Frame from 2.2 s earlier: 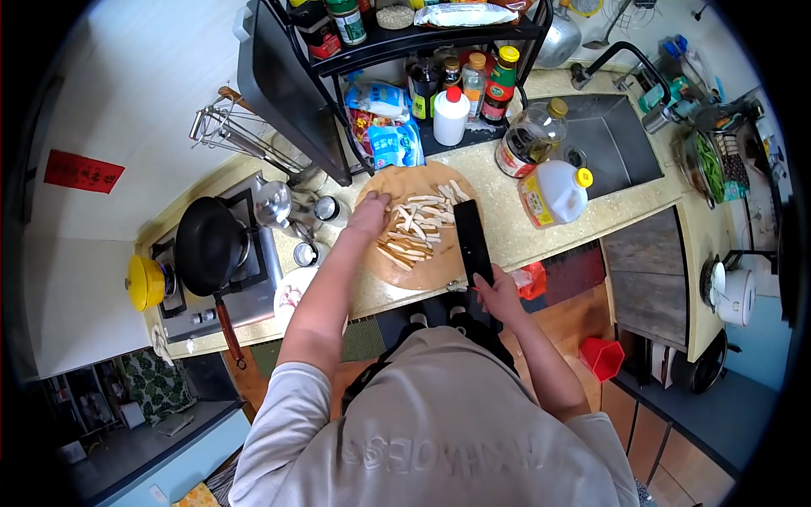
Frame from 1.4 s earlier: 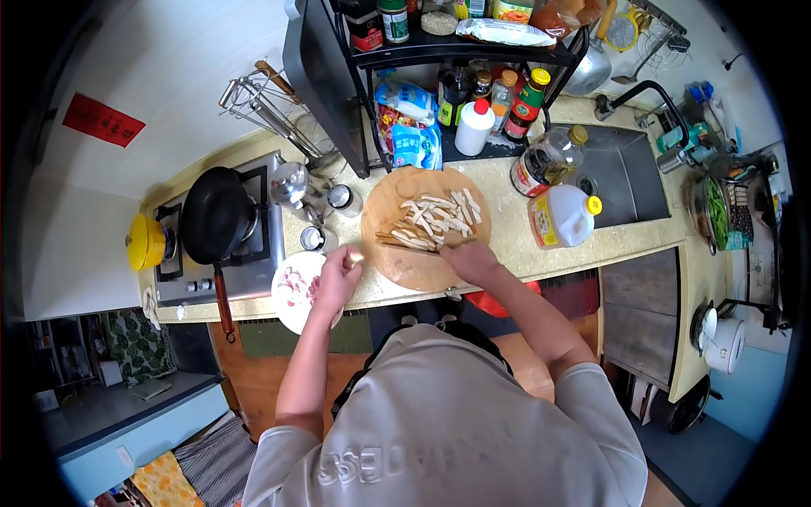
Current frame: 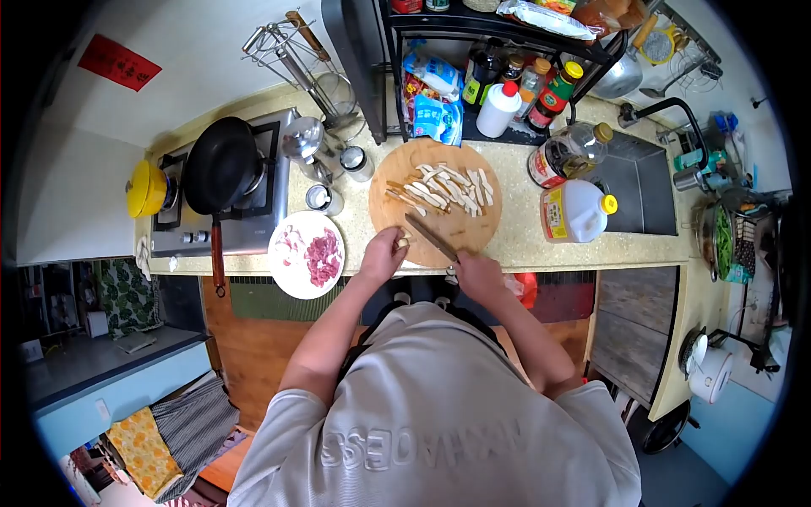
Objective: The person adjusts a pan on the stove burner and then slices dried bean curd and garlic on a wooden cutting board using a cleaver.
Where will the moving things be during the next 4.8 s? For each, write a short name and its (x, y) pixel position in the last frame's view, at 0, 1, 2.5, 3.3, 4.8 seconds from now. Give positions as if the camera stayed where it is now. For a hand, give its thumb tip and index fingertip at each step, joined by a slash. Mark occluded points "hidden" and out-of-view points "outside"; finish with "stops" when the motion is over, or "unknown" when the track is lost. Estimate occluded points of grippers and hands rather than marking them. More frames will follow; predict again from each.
cleaver with dark blade: (433, 238) (448, 247) (445, 250) (441, 250) (436, 242)
garlic clove: (403, 242) (419, 244) (428, 246) stops
left hand: (406, 247)/(401, 234) (417, 248)/(420, 242) (428, 249)/(426, 243) (426, 252)/(424, 245) (425, 253)/(421, 248)
right hand: (457, 263)/(464, 265) (471, 272)/(478, 270) stops

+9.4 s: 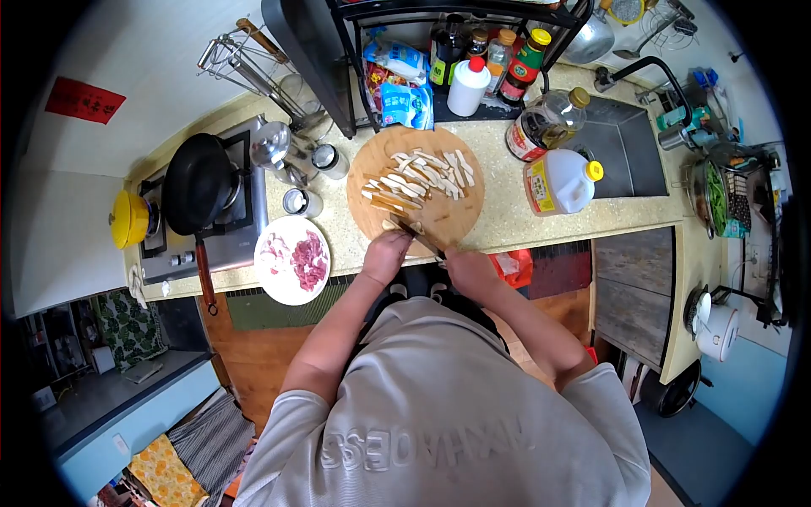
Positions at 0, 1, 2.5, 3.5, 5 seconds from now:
garlic clove: (387, 224) (387, 224) (387, 224) (384, 227) (400, 239)
left hand: (411, 243)/(409, 240) (408, 242)/(409, 240) (412, 242)/(407, 242) (386, 238)/(387, 229) (401, 245)/(395, 238)
right hand: (454, 264)/(455, 261) (452, 266)/(452, 261) (450, 265)/(453, 260) (440, 263)/(447, 263) (438, 260)/(440, 259)

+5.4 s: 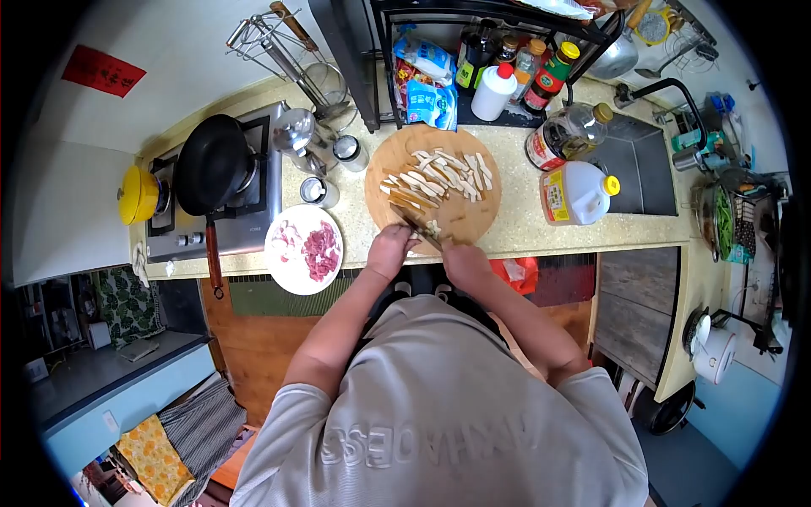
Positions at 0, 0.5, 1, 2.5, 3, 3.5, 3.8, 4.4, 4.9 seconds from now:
right hand: (449, 256)/(451, 254) (444, 253)/(446, 251) (450, 259)/(452, 258) (448, 254)/(449, 249) (442, 254)/(442, 253) (447, 257)/(448, 253) (439, 250)/(440, 248) (444, 255)/(445, 254) (437, 243)/(443, 242)

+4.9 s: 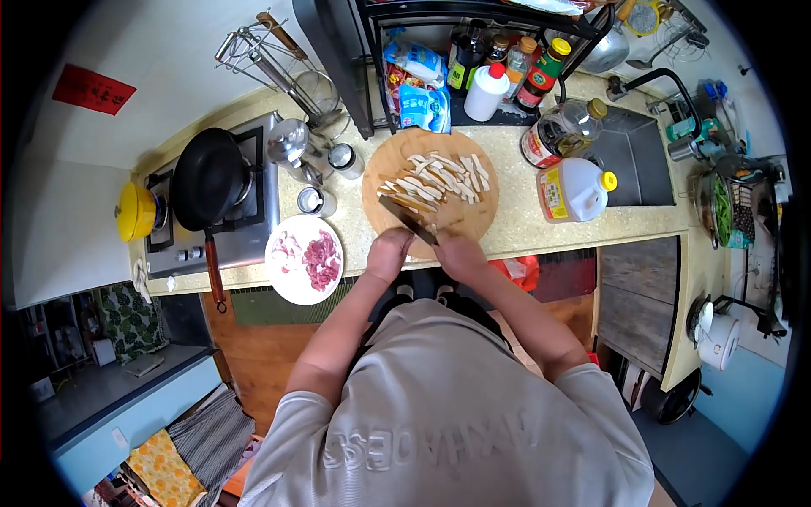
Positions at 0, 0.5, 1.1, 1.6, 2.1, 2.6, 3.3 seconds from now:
cleaver with dark blade: (409, 221) (405, 214) (481, 202) (482, 222) (485, 218) (508, 219) (514, 214)
left hand: (412, 242)/(409, 238) (383, 206)/(406, 210) (416, 234)/(415, 224) (414, 214)/(412, 207) (412, 211)/(410, 207) (440, 247)/(447, 237) (482, 218)/(498, 199)
right hand: (436, 247)/(443, 245) (419, 237)/(425, 247) (480, 224)/(480, 236) (506, 250)/(514, 252) (505, 247)/(513, 251) (508, 249)/(509, 250) (508, 250)/(517, 238)

